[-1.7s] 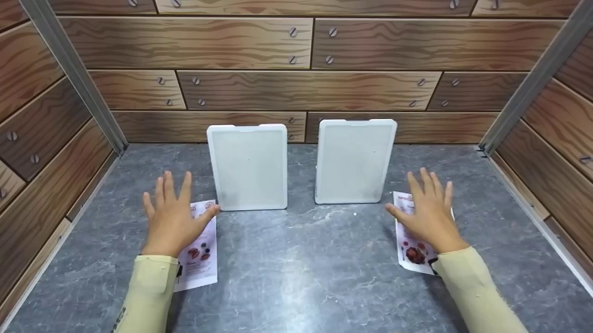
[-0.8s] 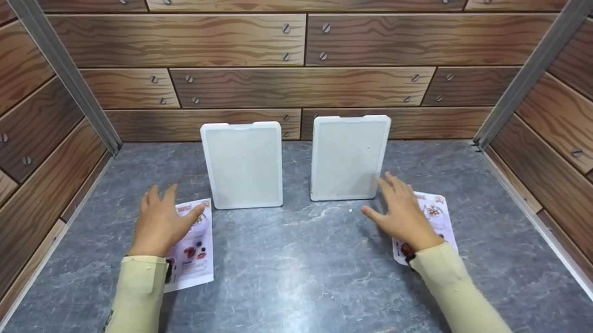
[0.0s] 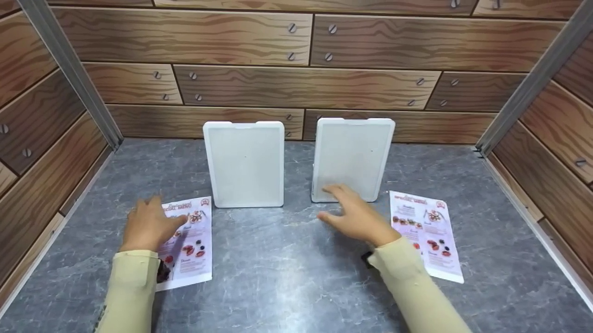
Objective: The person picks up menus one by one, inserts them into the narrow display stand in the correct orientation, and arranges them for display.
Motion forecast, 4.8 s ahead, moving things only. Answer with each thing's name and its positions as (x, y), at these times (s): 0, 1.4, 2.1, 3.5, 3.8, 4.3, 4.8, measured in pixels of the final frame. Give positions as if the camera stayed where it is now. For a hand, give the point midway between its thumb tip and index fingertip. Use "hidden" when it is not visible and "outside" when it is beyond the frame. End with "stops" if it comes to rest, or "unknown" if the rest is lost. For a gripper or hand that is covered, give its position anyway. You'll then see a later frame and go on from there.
pink printed menu sheet: (183, 243) (183, 243) (183, 243) (174, 239) (174, 229) (179, 218) (171, 207)
left hand: (186, 210) (177, 234) (179, 237) (160, 219) (160, 205) (161, 194) (153, 185)
right hand: (329, 204) (293, 234) (295, 235) (297, 233) (297, 232) stops

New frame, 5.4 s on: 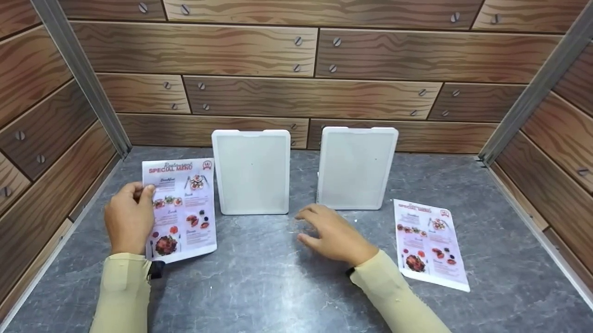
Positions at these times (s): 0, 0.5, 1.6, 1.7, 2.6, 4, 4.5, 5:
pink printed menu sheet: (181, 210) (181, 206) (188, 203) (188, 203) (202, 205) (247, 215) (265, 223) (271, 228)
left hand: (164, 190) (162, 186) (169, 183) (170, 183) (187, 184) (232, 191) (251, 200) (259, 204)
right hand: (304, 230) (305, 228) (306, 227) (306, 227) (306, 226) (306, 220) (304, 219) (309, 213)

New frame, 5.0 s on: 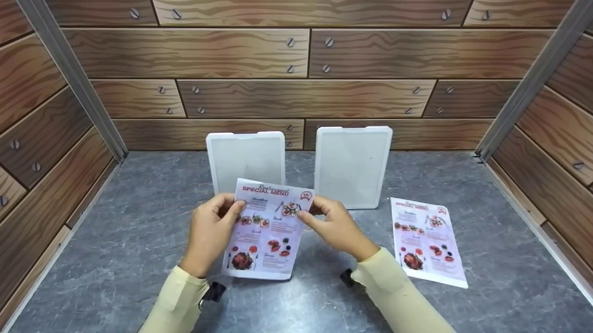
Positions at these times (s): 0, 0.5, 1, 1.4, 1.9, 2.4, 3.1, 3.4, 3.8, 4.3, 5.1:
pink printed menu sheet: (267, 229) (273, 211) (281, 213) (291, 205) (293, 208) (300, 204) (296, 201) (294, 202) (294, 200) (296, 202) (301, 197)
left hand: (255, 206) (256, 204) (258, 207) (268, 212) (272, 217) (277, 208) (274, 203) (274, 202) (273, 199) (275, 201) (268, 195)
right hand: (305, 214) (312, 205) (318, 201) (326, 194) (327, 194) (333, 189) (330, 192) (330, 192) (328, 195) (330, 195) (335, 191)

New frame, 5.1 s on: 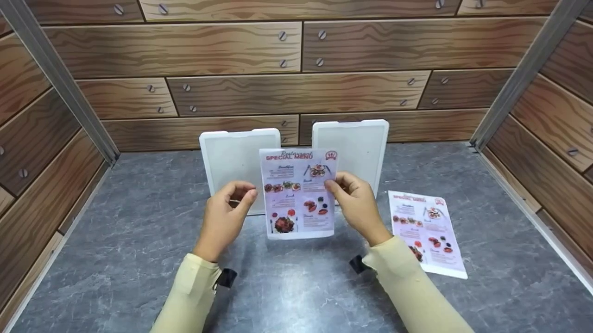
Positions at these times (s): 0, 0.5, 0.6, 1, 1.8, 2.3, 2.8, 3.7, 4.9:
pink printed menu sheet: (299, 194) (301, 191) (302, 191) (302, 191) (303, 191) (303, 190) (305, 190) (306, 190) (314, 185)
left hand: (266, 193) (246, 186) (236, 183) (220, 188) (223, 193) stops
right hand: (333, 187) (336, 185) (336, 185) (336, 185) (336, 185) (337, 185) (338, 185) (340, 183) (347, 178)

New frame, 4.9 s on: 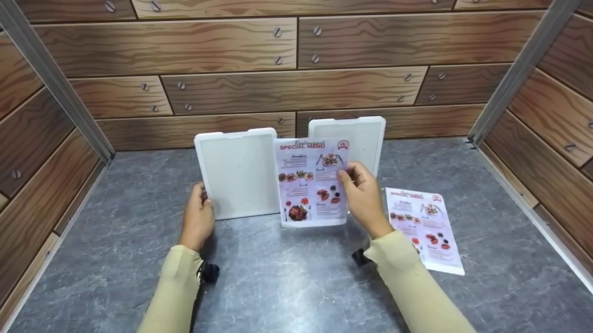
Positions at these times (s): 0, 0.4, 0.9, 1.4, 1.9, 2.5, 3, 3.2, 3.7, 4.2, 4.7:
pink printed menu sheet: (312, 183) (313, 183) (313, 184) (313, 184) (314, 179) (318, 167) (321, 136) (321, 116) (306, 78) (288, 78) (285, 78)
left hand: (222, 195) (222, 188) (218, 181) (218, 179) (217, 179) (217, 179) (217, 179) (217, 179) (218, 179) (218, 179) (212, 164)
right hand: (345, 175) (345, 175) (344, 176) (346, 176) (347, 173) (352, 166) (355, 136) (356, 117) (341, 82) (322, 80) (320, 78)

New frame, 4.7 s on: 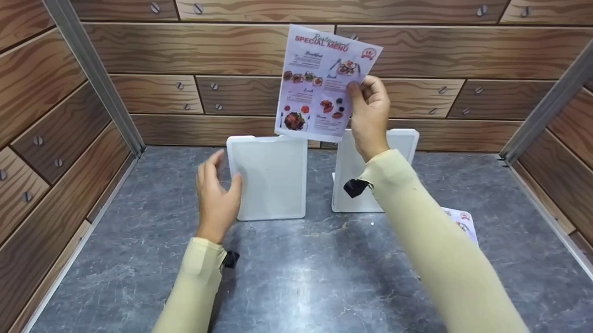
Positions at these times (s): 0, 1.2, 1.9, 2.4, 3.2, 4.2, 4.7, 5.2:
pink printed menu sheet: (322, 86) (292, 86) (283, 85) (277, 101) (268, 89) (271, 111) (270, 110) (270, 106)
left hand: (242, 167) (266, 136) (257, 138) (255, 125) (242, 108) (240, 110) stops
right hand: (358, 89) (329, 90) (324, 93) (322, 96) (313, 94) (309, 109) (314, 108) (313, 104)

